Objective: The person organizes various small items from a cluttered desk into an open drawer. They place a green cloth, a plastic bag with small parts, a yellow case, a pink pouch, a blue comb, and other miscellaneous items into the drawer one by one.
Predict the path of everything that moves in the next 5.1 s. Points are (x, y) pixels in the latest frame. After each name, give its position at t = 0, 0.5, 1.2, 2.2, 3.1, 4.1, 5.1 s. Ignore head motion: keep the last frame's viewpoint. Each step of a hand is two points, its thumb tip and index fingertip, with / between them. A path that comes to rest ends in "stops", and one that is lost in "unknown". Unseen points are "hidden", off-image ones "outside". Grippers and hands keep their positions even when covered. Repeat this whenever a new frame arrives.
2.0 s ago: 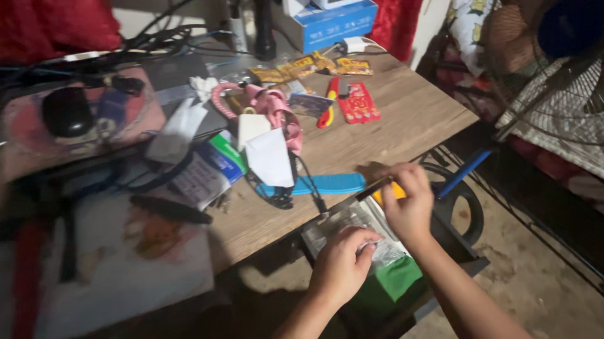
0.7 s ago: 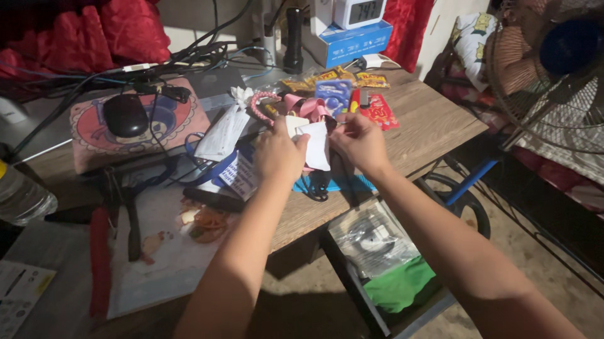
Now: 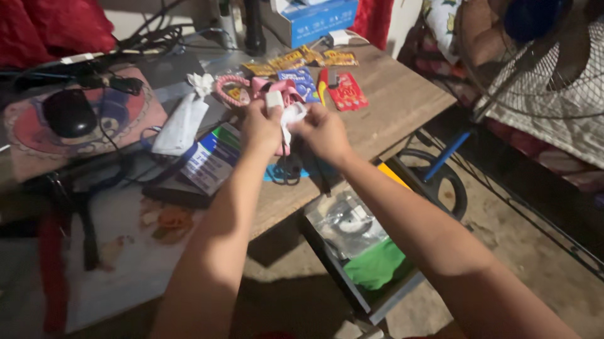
folded white paper: (293, 117) (340, 101) hidden (340, 107) stops
white device with black cord: (274, 103) (267, 94) hidden (416, 130) (379, 224) (359, 189) (369, 190)
plastic bag with small parts: (345, 223) (345, 223) (345, 223) (345, 223) (345, 223) (346, 232) (329, 233)
right hand: (293, 126)/(295, 114) (344, 121)/(348, 88) (305, 102)/(311, 64) (463, 82)/(429, 92) (390, 251)/(387, 218) (358, 203)/(362, 182) (264, 168)/(264, 159)

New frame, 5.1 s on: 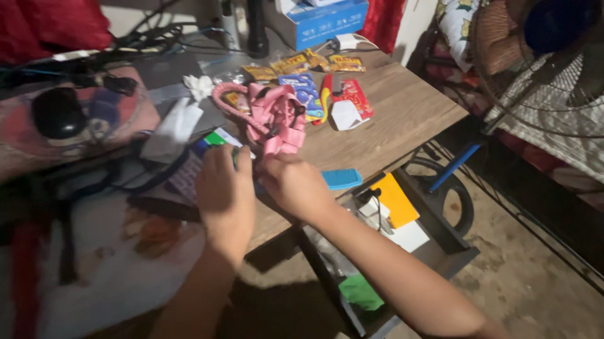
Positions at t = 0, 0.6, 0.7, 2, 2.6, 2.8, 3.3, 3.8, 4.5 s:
white device with black cord: (374, 210) (374, 210) (374, 210) (374, 210) (374, 210) (374, 210) (375, 202) (379, 211) (417, 229)
small black cable: (257, 169) (261, 169) (273, 164) (367, 217) (356, 204) (357, 206) hidden hidden hidden
plastic bag with small parts: (338, 250) (338, 250) (338, 250) (343, 237) (344, 244) (342, 249) (343, 250) (346, 251) (353, 246)
left hand: (246, 168)/(245, 149) (218, 164)/(217, 159) (217, 162)/(217, 158) (359, 255)/(358, 237) (354, 245)/(352, 214) (355, 242)/(351, 214) (361, 237)/(365, 207) (363, 224)/(360, 215) (370, 215)/(366, 215)
right hand: (263, 181)/(264, 171) (258, 174)/(260, 156) (270, 172)/(273, 155) (371, 224)/(377, 212) (362, 209)/(359, 200) (362, 214)/(358, 202) (370, 220)/(372, 193) (375, 226)/(390, 200) (433, 246)/(422, 231)

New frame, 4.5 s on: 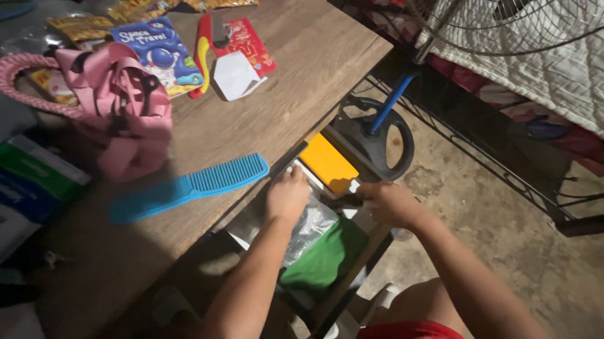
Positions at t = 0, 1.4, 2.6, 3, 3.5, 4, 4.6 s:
white device with black cord: (353, 190) (345, 202) (350, 200) stops
plastic bag with small parts: (288, 221) (288, 220) (262, 235) stops
left hand: (302, 184)/(297, 183) (294, 191)/(289, 183) (84, 214)/(68, 206) (73, 220)/(72, 207) outside outside unknown
right hand: (370, 207)/(358, 192) (349, 211)/(344, 210) (134, 219)/(119, 210) (141, 214)/(128, 207) (142, 218)/(129, 209) (143, 215)/(133, 205) (137, 226)/(119, 212)

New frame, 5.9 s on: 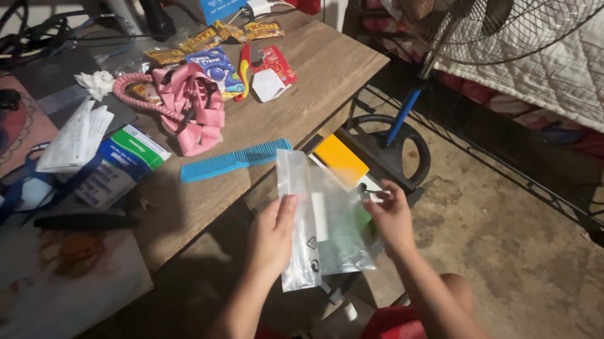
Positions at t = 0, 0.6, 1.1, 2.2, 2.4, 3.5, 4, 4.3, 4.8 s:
small black cable: hidden hidden hidden hidden hidden (327, 196) (322, 220) hidden hidden
clear zip bag: (323, 221) (315, 211) (313, 227) (303, 204) (293, 193) (321, 228) (314, 211) (289, 196) (304, 214)
left hand: (292, 199)/(298, 207) (312, 211)/(320, 203) (315, 231)/(318, 233) (301, 215)/(296, 201) (289, 212)/(283, 192) (302, 199)/(304, 185) (320, 190)/(323, 181) (339, 196)/(342, 182) (348, 224)/(353, 214)
right hand: (368, 198)/(377, 183) (321, 222)/(320, 206) (323, 240)/(319, 225) (314, 181)/(315, 172) (310, 170)/(308, 161) (360, 215)/(331, 203) (345, 240)/(322, 228) (337, 242)/(339, 237) (333, 237)/(328, 231)

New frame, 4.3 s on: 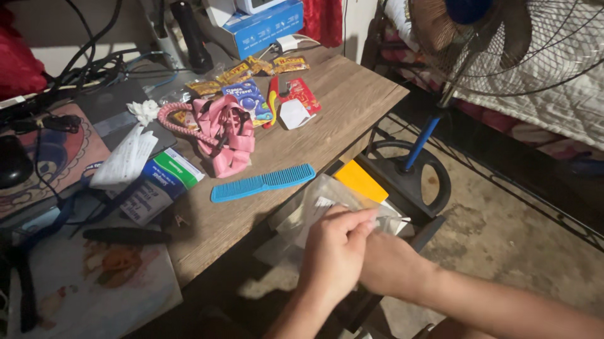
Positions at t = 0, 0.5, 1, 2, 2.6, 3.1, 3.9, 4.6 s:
white device with black cord: (392, 222) (392, 222) (392, 222) (412, 201) (407, 232) (360, 230) (315, 240) (304, 243)
clear zip bag: (321, 221) (333, 240) (356, 224) (355, 226) (358, 223) (343, 216) (337, 238) (327, 238)
left hand: (368, 223)/(371, 210) (376, 251)/(381, 241) (343, 214)/(340, 206) (328, 248)/(339, 210) (333, 238)/(343, 206) (337, 243)/(347, 204) (298, 233)/(305, 206) (296, 241)/(291, 200)
right hand: (364, 270)/(365, 265) (358, 265)/(353, 259) (406, 196)/(399, 194) (423, 225)/(414, 191) (421, 263)/(398, 220) (369, 260)/(382, 241) (235, 181)/(200, 124) (239, 156)/(239, 140)

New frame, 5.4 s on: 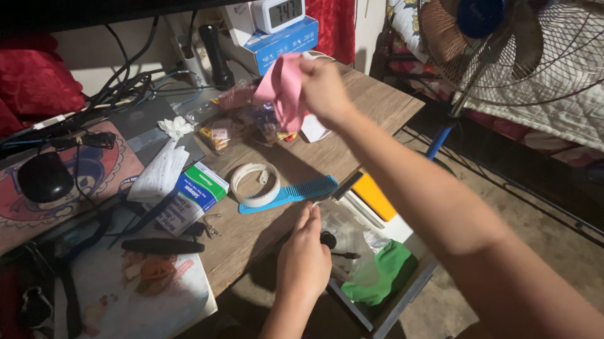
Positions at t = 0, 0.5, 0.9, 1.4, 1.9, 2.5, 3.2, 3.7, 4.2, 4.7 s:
white device with black cord: (338, 252) (343, 256) (348, 259) (353, 263) hidden hidden hidden hidden hidden hidden
clear zip bag: (351, 254) (362, 258) (358, 251) (361, 247) (365, 257) (358, 256) (352, 234) (313, 269) (292, 255) (318, 246)
pink strap with braided handle: (278, 92) (401, 203) (400, 212) (390, 218) (354, 241) (348, 245) (345, 219) (309, 268) (293, 252) (319, 239)
white tape roll: (255, 185) (255, 185) (255, 185) (255, 185) (255, 185) (255, 185) (255, 185) (248, 186) (314, 164) (406, 226)
left hand: (319, 242)/(314, 206) (329, 238)/(321, 203) (325, 242)/(324, 203) (332, 251)/(330, 207) (347, 255)/(346, 206) (329, 236)/(332, 219) (332, 255)/(327, 251) (278, 264)/(275, 260) (266, 261)/(262, 261) (291, 249)/(287, 248)
right hand: (294, 76)/(283, 77) (455, 121)/(430, 137) (421, 178)/(414, 181) (409, 214)/(399, 206) (351, 244)/(338, 229) (362, 265)/(342, 246) (339, 266)/(336, 256) (272, 209)/(261, 188) (329, 185)/(330, 175) (400, 229)/(411, 236)

